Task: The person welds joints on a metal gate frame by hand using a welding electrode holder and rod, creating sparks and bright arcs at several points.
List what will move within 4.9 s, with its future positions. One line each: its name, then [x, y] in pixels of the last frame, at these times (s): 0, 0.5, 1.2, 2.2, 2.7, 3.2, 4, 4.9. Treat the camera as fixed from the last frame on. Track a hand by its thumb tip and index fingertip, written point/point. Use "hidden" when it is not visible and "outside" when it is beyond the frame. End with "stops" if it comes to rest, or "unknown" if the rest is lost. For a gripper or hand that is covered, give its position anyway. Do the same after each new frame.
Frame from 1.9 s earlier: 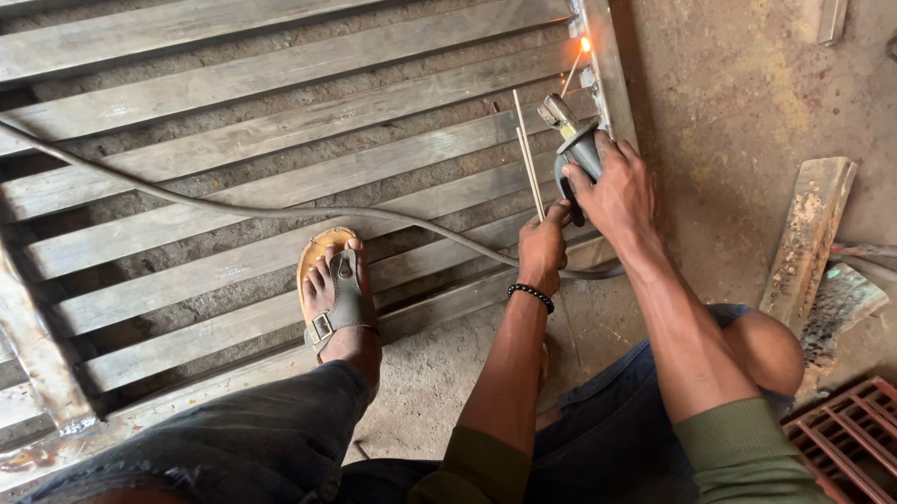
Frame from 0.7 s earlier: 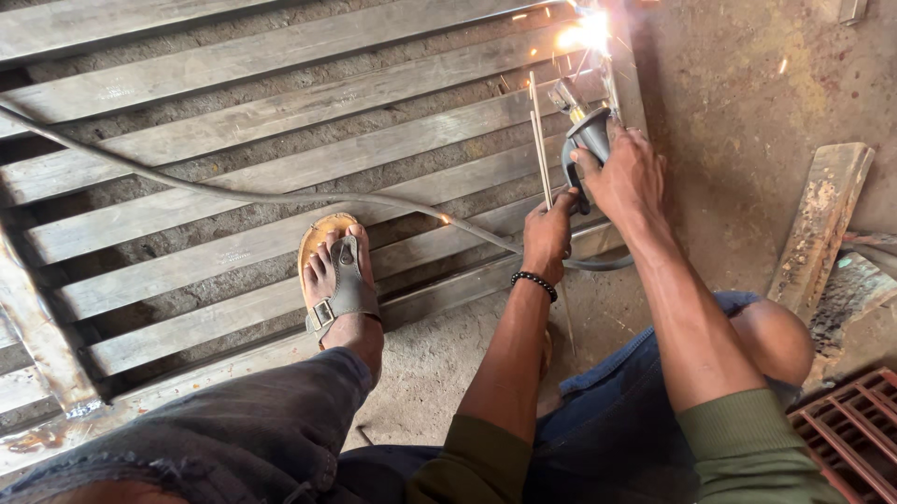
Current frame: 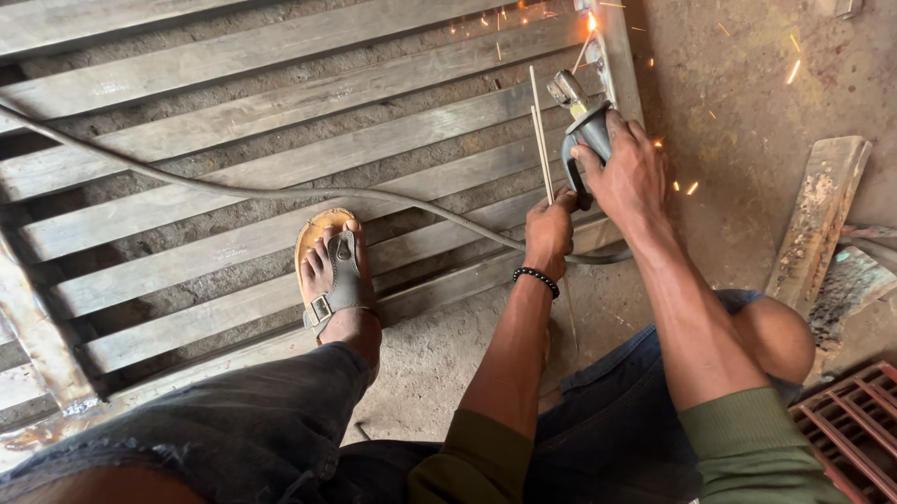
welding electrode holder with clamped rod: [590, 127] [591, 125] [591, 124] [584, 123] [579, 164] [580, 158] [583, 146] [584, 141]
bunch of thin welding rods: [545, 161] [548, 160] [544, 159] [540, 153] [515, 187] [525, 181] [522, 171] [519, 170]
left hand: [568, 193]/[582, 190] [570, 195]/[582, 196] [566, 191]/[581, 195] [558, 189]/[568, 196] [547, 211]/[556, 219] [554, 205]/[559, 217] [551, 195]/[555, 201] [548, 190]/[555, 188]
right hand: [576, 152]/[613, 112] [576, 150]/[613, 112] [576, 145]/[614, 112] [570, 146]/[598, 123] [567, 184]/[600, 151] [568, 181]/[601, 142] [571, 169]/[605, 133] [568, 157]/[601, 126]

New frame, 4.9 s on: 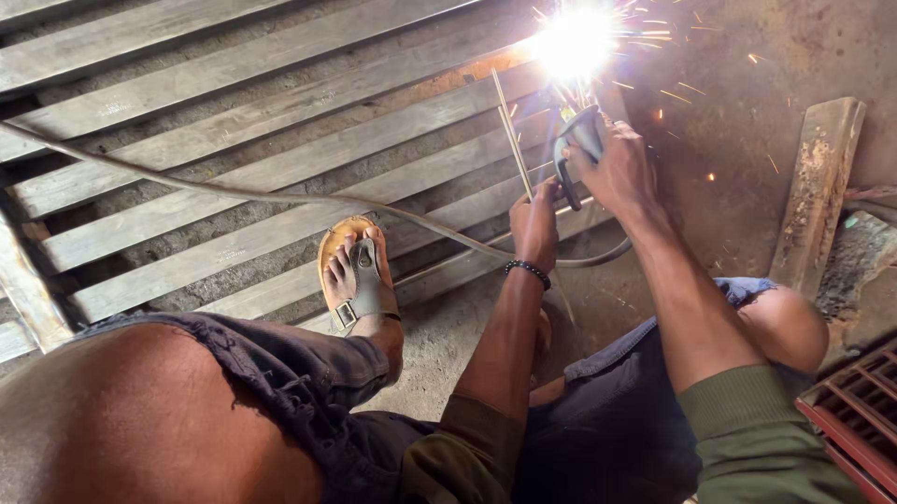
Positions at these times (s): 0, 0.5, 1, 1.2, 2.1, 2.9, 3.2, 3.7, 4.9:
bunch of thin welding rods: [520, 162] [518, 164] [515, 162] [519, 159] [518, 163] [516, 164] [514, 163] [499, 166] [518, 162]
left hand: [549, 180]/[557, 178] [546, 182]/[555, 185] [544, 179]/[557, 182] [550, 179]/[559, 188] [546, 181]/[554, 190] [545, 183]/[553, 194] [543, 181]/[549, 197] [531, 171]/[546, 184] [546, 177]/[546, 193]
right hand: [566, 146]/[597, 113] [567, 151]/[592, 125] [570, 147]/[606, 120] [574, 147]/[600, 127] [560, 152]/[600, 118] [562, 154]/[597, 137] [564, 150]/[593, 132] stops

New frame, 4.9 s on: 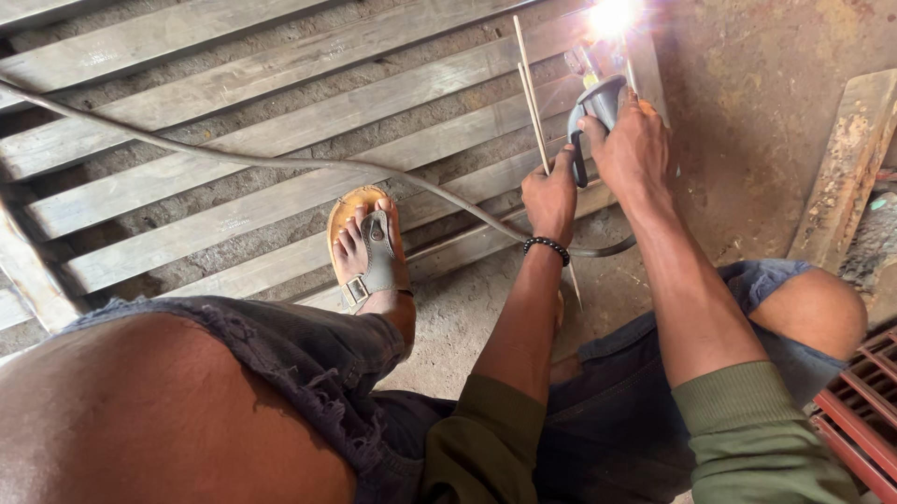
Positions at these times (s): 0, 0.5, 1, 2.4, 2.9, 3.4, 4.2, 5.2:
welding electrode holder with clamped rod: [603, 99] [604, 100] [606, 103] [613, 110] [618, 109] [594, 110] [644, 121] [611, 144]
bunch of thin welding rods: [538, 129] [539, 131] [544, 130] [548, 137] [550, 133] [517, 145] [585, 157] [549, 168]
left hand: [568, 146]/[567, 164] [567, 148]/[567, 167] [567, 155]/[567, 165] [574, 156]/[576, 174] [578, 157]/[586, 175] [550, 154]/[564, 163] [615, 183]/[629, 206] [579, 186]/[588, 194]
right hand: [583, 122]/[624, 93] [585, 122]/[628, 94] [589, 122]/[627, 103] [594, 129]/[636, 104] [599, 129]/[630, 126] [577, 133]/[621, 93] [647, 165]/[676, 104] [607, 185]/[629, 129]

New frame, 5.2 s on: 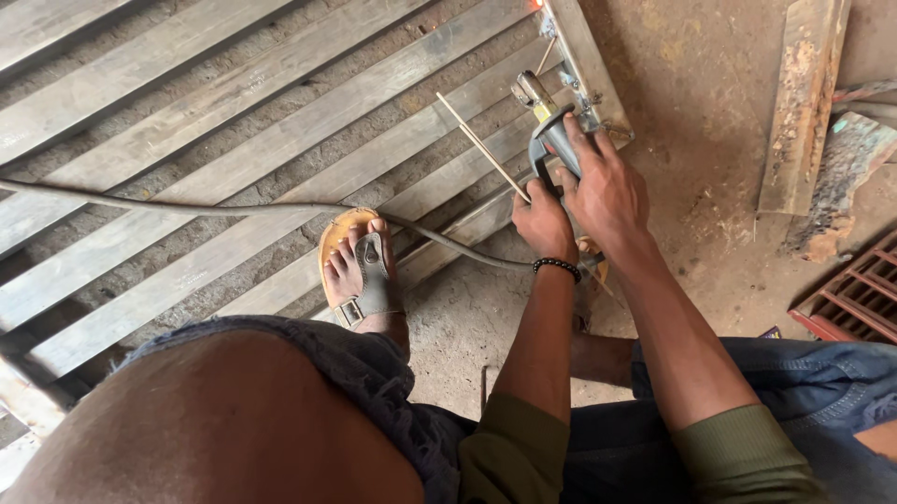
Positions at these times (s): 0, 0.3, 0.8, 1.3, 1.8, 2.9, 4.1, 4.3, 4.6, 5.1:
bunch of thin welding rods: [499, 165] [502, 167] [500, 166] [499, 166] [496, 161] [499, 155] [505, 149] [502, 147] [494, 154] [504, 152]
right hand: [561, 175]/[571, 114] [564, 175]/[571, 113] [560, 174]/[566, 114] [549, 168]/[562, 112] [549, 171]/[565, 111] [552, 169]/[565, 109] [553, 160]/[578, 123] [553, 156]/[575, 119] [556, 163]/[572, 103] [561, 162]/[578, 104]

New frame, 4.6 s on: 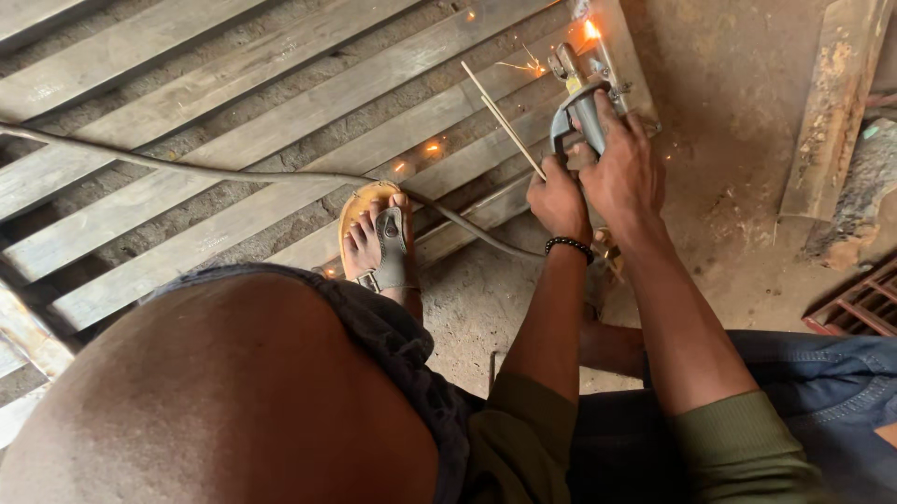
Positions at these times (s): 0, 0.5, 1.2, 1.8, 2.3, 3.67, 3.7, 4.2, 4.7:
welding electrode holder with clamped rod: [586, 108] [589, 104] [627, 110] [573, 107] [581, 104] [585, 104] [585, 105] [589, 107] [586, 112]
bunch of thin welding rods: [517, 140] [528, 138] [539, 104] [507, 139] [513, 135] stops
left hand: [548, 156]/[567, 162] [556, 153]/[570, 163] [582, 108]/[593, 125] [535, 157]/[554, 162] [538, 151]/[559, 160] [540, 147]/[560, 157] [540, 147]/[560, 157] [543, 150]/[562, 160] [541, 154]/[565, 156]
right hand: [581, 150]/[603, 89] [586, 150]/[608, 91] [619, 116]/[657, 85] [570, 150]/[585, 89] [575, 149]/[594, 90] [576, 146]/[604, 86] [576, 146]/[604, 87] [578, 142]/[609, 92] [578, 154]/[604, 97]

